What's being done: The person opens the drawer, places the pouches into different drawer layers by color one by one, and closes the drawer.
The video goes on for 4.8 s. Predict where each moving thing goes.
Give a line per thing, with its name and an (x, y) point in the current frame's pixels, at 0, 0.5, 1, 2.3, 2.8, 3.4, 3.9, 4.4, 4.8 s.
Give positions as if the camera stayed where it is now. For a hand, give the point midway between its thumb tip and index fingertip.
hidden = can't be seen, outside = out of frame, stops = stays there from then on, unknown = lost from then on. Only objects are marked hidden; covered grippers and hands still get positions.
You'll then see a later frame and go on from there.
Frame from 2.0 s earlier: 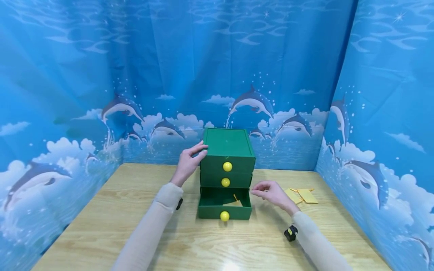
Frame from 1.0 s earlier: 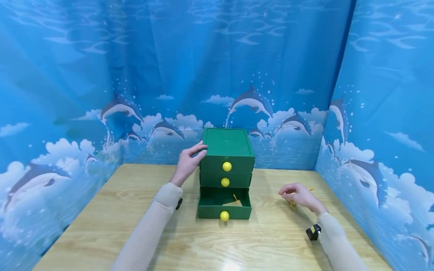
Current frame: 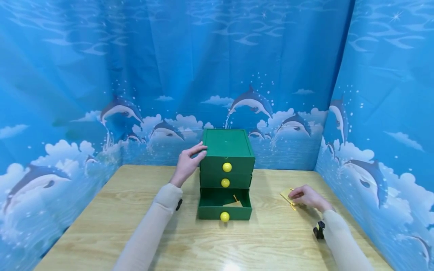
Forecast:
yellow drawstring pouch: (288, 196) (288, 196) (285, 198) (278, 191) (269, 192) (259, 192) (247, 194) (239, 195) (232, 197)
right hand: (291, 201) (293, 202) (291, 204) (280, 192) (272, 190) (263, 190) (253, 193) (244, 194) (238, 196)

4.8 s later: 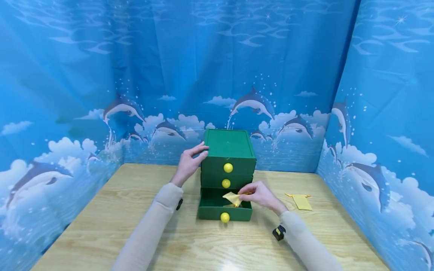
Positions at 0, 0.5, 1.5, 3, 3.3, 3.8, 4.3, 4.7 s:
right hand: (238, 197) (234, 197) (235, 193) (265, 194) (270, 195) (278, 195) (290, 192) (296, 193)

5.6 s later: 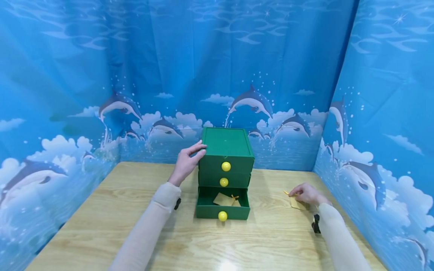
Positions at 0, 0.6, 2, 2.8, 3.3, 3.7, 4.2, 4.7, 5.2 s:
yellow drawstring pouch: (297, 202) (291, 204) (270, 192) (260, 190) (251, 190) (245, 187) (236, 189) (229, 193) (224, 196)
right hand: (293, 198) (288, 199) (274, 189) (264, 186) (257, 185) (251, 183) (242, 184) (236, 189) (230, 191)

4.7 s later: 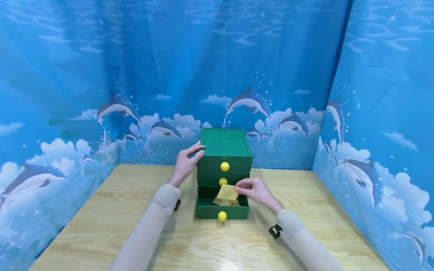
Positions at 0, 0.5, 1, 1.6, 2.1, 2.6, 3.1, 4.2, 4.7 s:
yellow drawstring pouch: (228, 193) (223, 196) (217, 198) stops
right hand: (235, 189) (229, 191) (223, 194) (222, 199) (226, 195) (226, 195) (226, 200) (221, 216) (218, 217)

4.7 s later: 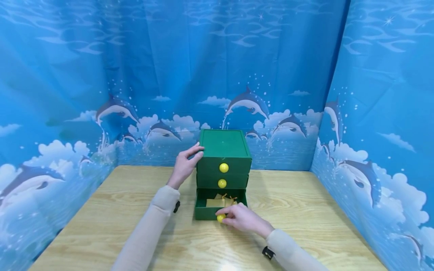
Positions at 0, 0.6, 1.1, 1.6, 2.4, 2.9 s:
green drawer with yellow knob: (220, 210) (220, 207) (220, 203) (221, 198) (221, 194) (221, 194)
right hand: (217, 219) (218, 215) (217, 210) (217, 204) (218, 199) (218, 199)

